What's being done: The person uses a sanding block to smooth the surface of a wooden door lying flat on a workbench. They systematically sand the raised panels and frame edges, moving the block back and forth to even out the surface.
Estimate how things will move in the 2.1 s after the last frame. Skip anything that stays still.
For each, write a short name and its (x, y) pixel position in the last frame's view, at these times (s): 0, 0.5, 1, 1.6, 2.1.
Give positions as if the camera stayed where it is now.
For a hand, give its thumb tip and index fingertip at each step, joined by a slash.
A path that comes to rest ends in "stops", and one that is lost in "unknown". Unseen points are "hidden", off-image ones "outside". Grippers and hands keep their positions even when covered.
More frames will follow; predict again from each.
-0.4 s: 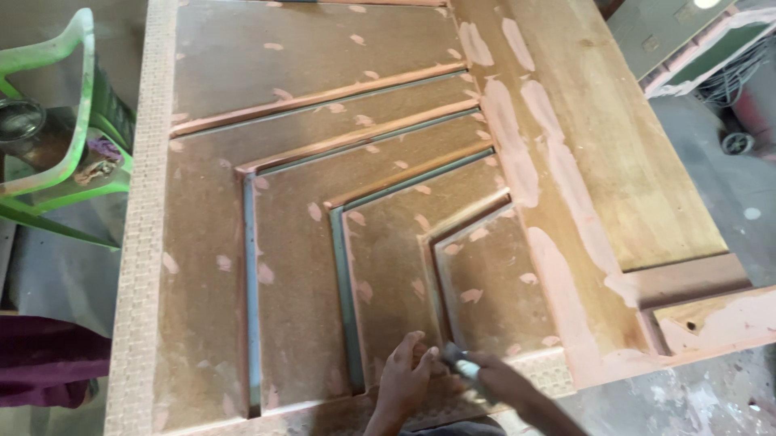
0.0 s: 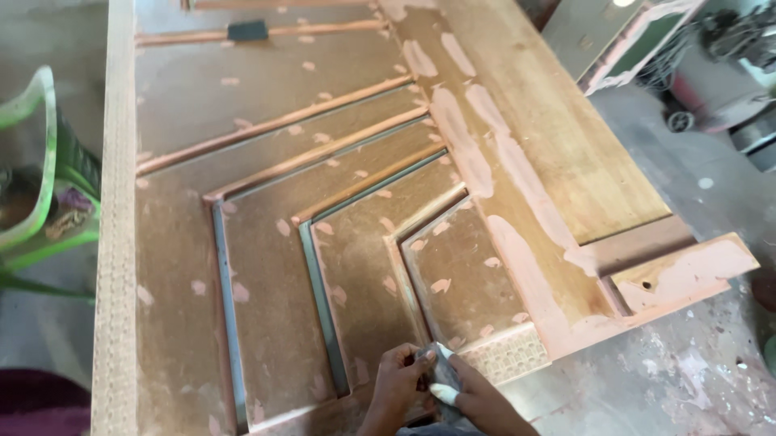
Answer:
worn gray sandpaper piece: (439, 367) (436, 364) (435, 327) (394, 282) hidden
left hand: (428, 351)/(425, 362) (418, 338)/(419, 336) (429, 318)/(420, 297) (450, 267)/(439, 238) (646, 346)/(654, 312)
right hand: (439, 390)/(431, 357) (649, 319)/(663, 302) (463, 310)/(474, 282) (481, 322)/(483, 296) (621, 389)/(634, 382)

